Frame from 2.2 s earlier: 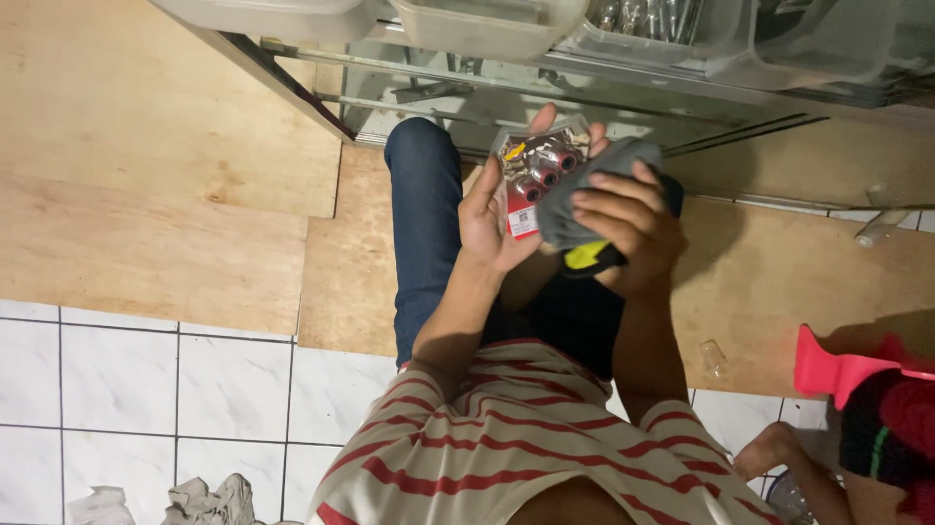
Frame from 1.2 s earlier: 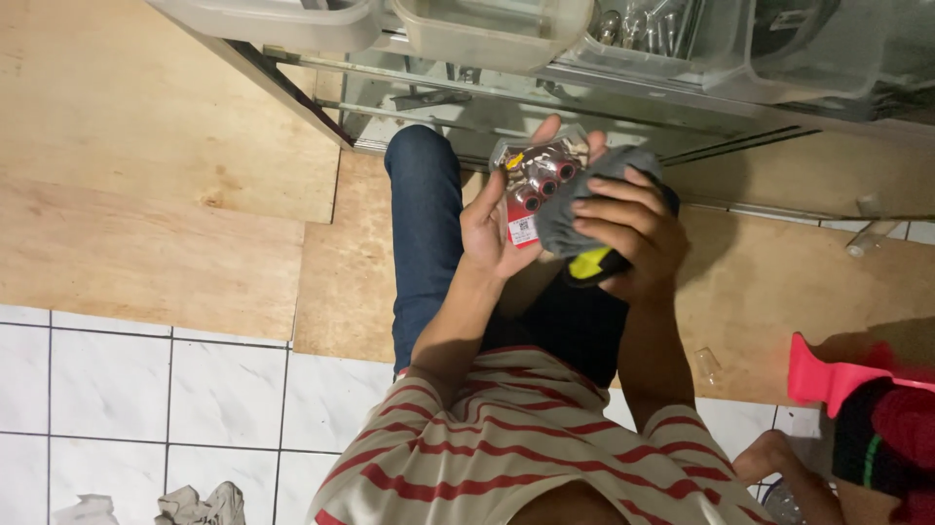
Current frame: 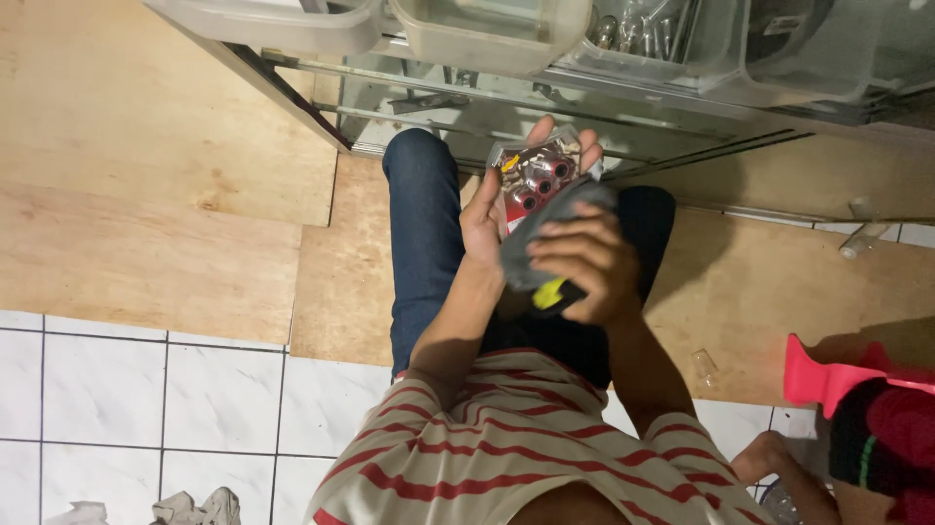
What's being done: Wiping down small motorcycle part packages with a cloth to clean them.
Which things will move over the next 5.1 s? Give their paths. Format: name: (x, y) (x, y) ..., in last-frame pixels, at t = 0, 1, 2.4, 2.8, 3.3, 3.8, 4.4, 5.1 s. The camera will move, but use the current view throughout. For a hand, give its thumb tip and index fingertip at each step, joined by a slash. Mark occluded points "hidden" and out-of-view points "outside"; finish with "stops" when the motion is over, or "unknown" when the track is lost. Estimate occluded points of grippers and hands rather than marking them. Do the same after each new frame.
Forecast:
grey and yellow cloth: (544, 245) (576, 216) (549, 282) (526, 279) (524, 276) (536, 255) (533, 258) (523, 237)
right hand: (545, 300)/(538, 259) (576, 286)/(566, 239) (594, 342)/(555, 298) (530, 330)/(526, 293) (555, 336)/(530, 294) (546, 299)/(542, 262) (539, 318)/(530, 275) (524, 277)/(506, 255)

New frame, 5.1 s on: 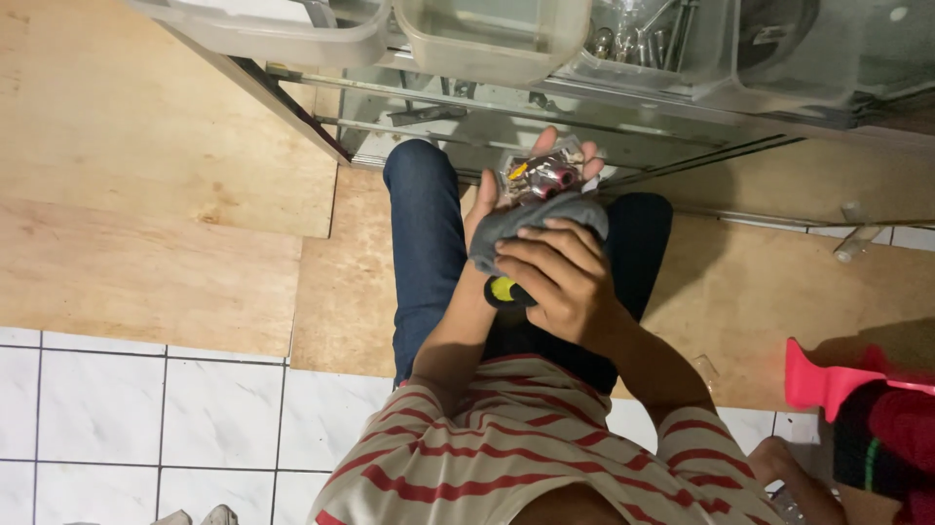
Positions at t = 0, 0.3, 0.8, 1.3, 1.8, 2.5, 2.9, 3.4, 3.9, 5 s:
red blister pack of rollers: (544, 178) (548, 190) (566, 218) (556, 226) (560, 236) (536, 202) (529, 187) (536, 187) (537, 183) (523, 195)
grey and yellow cloth: (523, 239) (599, 232) (658, 173) (656, 194) (653, 199) (610, 232) (629, 216) (573, 296) (535, 277) (571, 217)
left hand: (480, 164)/(553, 130) (493, 172)/(563, 132) (518, 198)/(588, 167) (512, 213)/(558, 212) (517, 219)/(552, 216) (516, 198)/(548, 168) (502, 180)/(544, 135) (509, 186)/(508, 127) (473, 177)/(521, 123) (504, 181)/(532, 123)
right hand: (524, 278)/(506, 257) (598, 310)/(581, 248) (681, 194)/(668, 154) (685, 206)/(664, 169) (670, 220)/(665, 171) (639, 239)/(620, 211) (635, 226)/(641, 203) (594, 311)/(593, 267) (548, 288)/(542, 258) (571, 245)/(576, 218)

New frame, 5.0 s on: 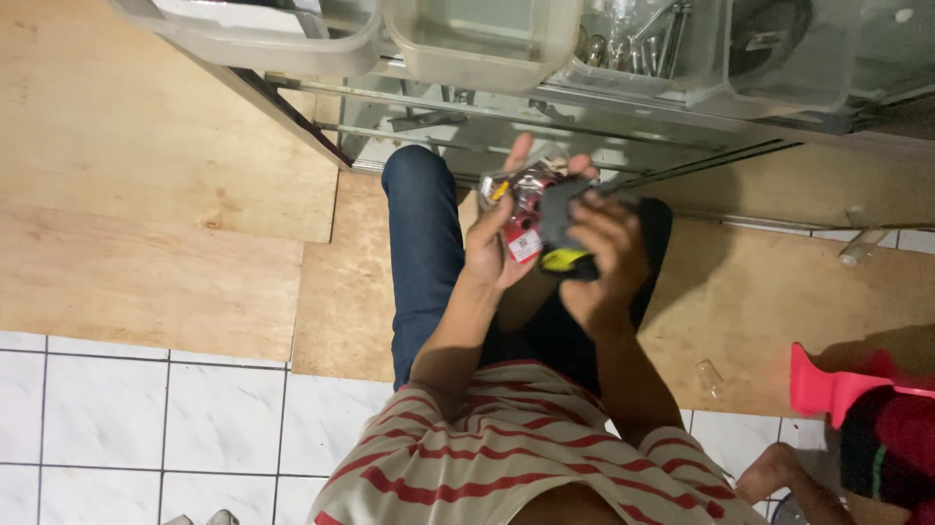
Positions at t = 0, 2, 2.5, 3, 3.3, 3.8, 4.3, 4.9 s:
grey and yellow cloth: (570, 227) (540, 256) (534, 258) (529, 257) (523, 252) (526, 248) (526, 250) (590, 241)
clear bag with black round part and green ring: (768, 38) (768, 38) (768, 38) (768, 38) (768, 38) (757, 21) (745, 3) (606, 158)
right hand: (571, 256)/(575, 229) (549, 256)/(545, 237) (547, 258)/(543, 240) (540, 260)/(538, 239) (536, 255)/(529, 235) (535, 256)/(531, 232) (536, 255)/(532, 232) (598, 244)/(617, 215)

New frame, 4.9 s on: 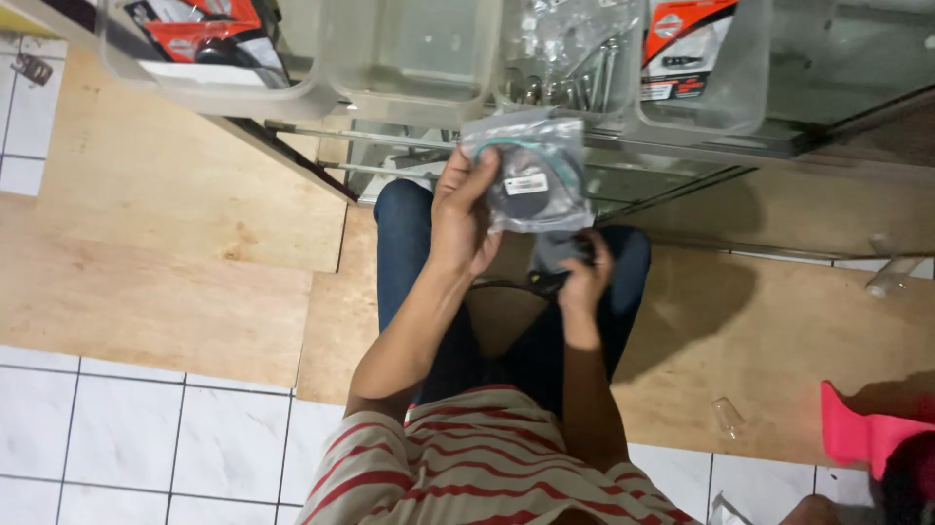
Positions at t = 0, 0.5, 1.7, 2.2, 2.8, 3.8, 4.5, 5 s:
grey and yellow cloth: (558, 258) (547, 226) (547, 225) (531, 231) (552, 227) (517, 244) (557, 228) (543, 240)
clear bag with black round part and green ring: (529, 175) (490, 197) (493, 223) (491, 230) (484, 213) (487, 203) (493, 219) (498, 235)
left hand: (488, 155)/(493, 142) (496, 211)/(501, 171) (461, 194)/(503, 190) (465, 203)/(506, 205) (452, 197)/(487, 178) (459, 191)/(494, 189) (466, 202)/(498, 200) (476, 204)/(520, 201)
right hand: (566, 261)/(584, 231) (537, 234)/(546, 233) (548, 235)/(544, 228) (532, 245)/(525, 237) (548, 234)/(549, 228) (507, 270)/(509, 261) (551, 234)/(556, 231) (540, 249)/(541, 244)

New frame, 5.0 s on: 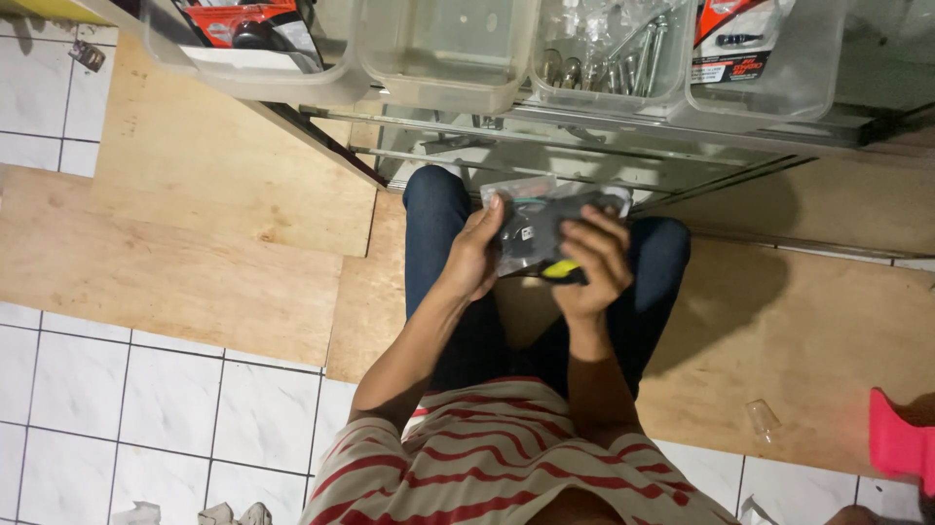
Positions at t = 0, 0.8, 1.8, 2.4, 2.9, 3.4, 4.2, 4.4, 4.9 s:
grey and yellow cloth: (564, 233) (578, 248) (521, 294) (519, 305) (531, 268) (565, 237) (525, 296) (594, 263) (568, 296)
clear bag with black round part and green ring: (517, 226) (521, 215) (528, 192) (528, 193) (529, 192) (533, 192) (538, 201) (538, 214) (530, 205)
left hand: (496, 194)/(541, 192) (469, 189)/(525, 180) (499, 181)/(532, 159) (496, 181)/(530, 152) (497, 186)/(537, 170) (495, 184)/(552, 175) (492, 185)/(541, 173) (493, 195)/(547, 186) (481, 188)/(534, 177)
right hand: (560, 242)/(561, 238) (574, 267)/(579, 239) (539, 303)/(538, 278) (541, 329)/(528, 290) (530, 314)/(535, 265) (555, 262)/(565, 242) (548, 323)/(536, 288) (591, 291)/(599, 264) (582, 329)/(573, 292)

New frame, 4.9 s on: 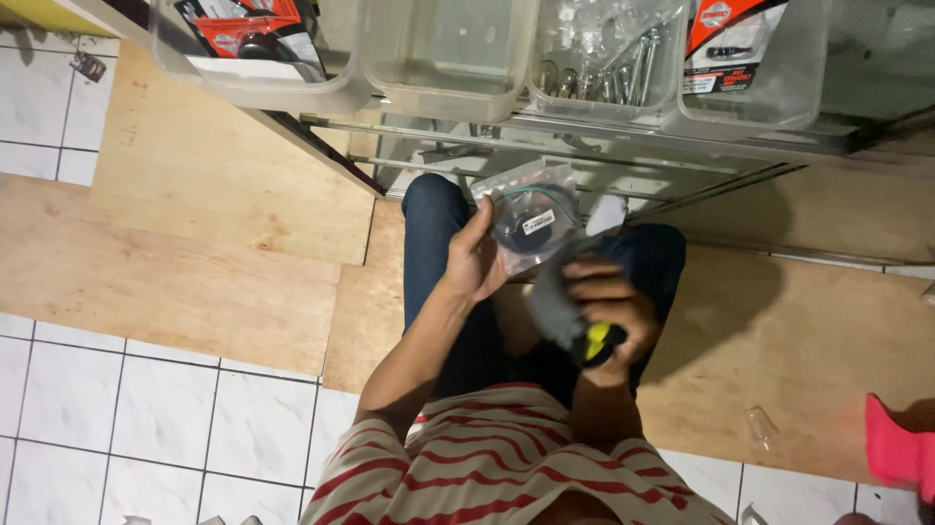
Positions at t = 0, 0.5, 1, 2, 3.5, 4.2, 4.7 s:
grey and yellow cloth: (570, 306) (525, 314) (604, 231) (547, 246) (587, 223) (598, 244) (586, 237)
clear bag with black round part and green ring: (530, 216) (530, 213) (533, 225) (535, 204) (515, 209) stops
left hand: (482, 199)/(535, 188) (474, 197)/(529, 191) (501, 214)/(537, 197) (516, 209)/(548, 205) (495, 199)/(518, 190) (483, 191)/(508, 171) (485, 194)/(515, 174)
right hand: (583, 340)/(574, 303) (555, 358)/(531, 318) (608, 238)/(607, 225) (543, 270)/(543, 260) (589, 238)/(589, 226) (600, 248)/(607, 248) (589, 240)/(592, 239)

